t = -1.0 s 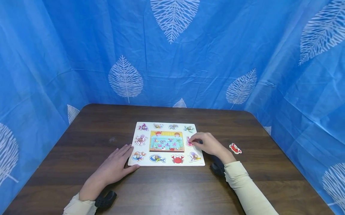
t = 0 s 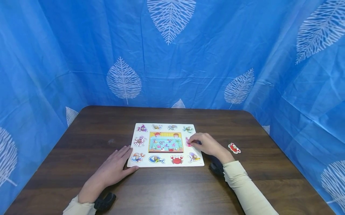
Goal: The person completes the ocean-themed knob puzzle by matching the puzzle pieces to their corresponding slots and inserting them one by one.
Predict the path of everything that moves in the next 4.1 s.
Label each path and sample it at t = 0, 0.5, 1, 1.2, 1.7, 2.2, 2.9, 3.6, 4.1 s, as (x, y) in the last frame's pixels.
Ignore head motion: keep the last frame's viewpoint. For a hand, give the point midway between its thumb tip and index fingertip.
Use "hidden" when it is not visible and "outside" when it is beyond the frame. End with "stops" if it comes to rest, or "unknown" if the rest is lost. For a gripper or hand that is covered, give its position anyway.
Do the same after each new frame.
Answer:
red crab puzzle piece: (234, 148) (234, 148) (234, 148) (234, 148) (234, 148) (234, 147) (221, 138) (200, 143) (183, 154)
right hand: (190, 145) (204, 138) (222, 138) (227, 141) (236, 147) (236, 149) (222, 139) (200, 145) (185, 156)

